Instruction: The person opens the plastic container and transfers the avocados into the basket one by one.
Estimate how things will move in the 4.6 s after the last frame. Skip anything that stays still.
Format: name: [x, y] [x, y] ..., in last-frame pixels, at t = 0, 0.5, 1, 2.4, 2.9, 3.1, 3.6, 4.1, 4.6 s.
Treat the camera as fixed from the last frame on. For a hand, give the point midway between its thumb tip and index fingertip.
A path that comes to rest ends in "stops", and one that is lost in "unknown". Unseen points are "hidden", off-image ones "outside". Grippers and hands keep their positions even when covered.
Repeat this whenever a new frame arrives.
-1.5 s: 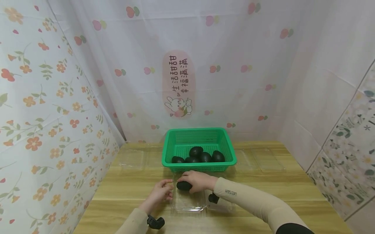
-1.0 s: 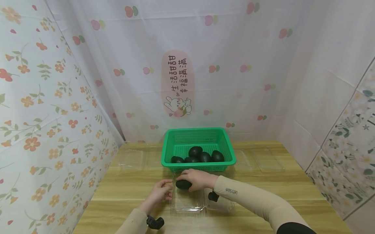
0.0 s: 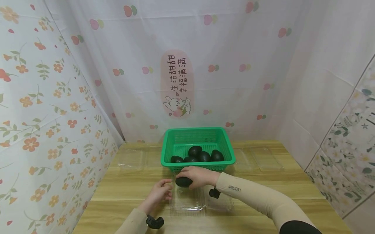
dark green avocado: [184, 181] [185, 180] [186, 177] [189, 166] [191, 163] [192, 161] [194, 156] [196, 152] [199, 148]
right hand: [185, 184] [185, 182] [186, 180] [190, 168] [191, 165] [191, 163] [194, 158] [197, 153] [199, 149]

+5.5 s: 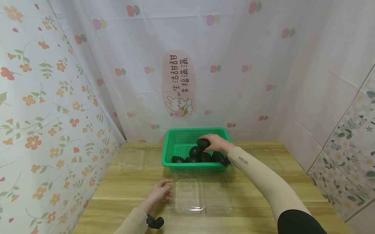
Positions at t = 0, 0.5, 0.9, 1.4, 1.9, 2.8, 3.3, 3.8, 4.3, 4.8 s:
dark green avocado: [203, 144] [205, 142] [206, 141] [206, 141] [206, 142] [209, 143] [210, 144] [210, 145] stops
right hand: [204, 145] [205, 143] [206, 141] [207, 141] [207, 142] [211, 141] [211, 141] [210, 143] [211, 144] [211, 146]

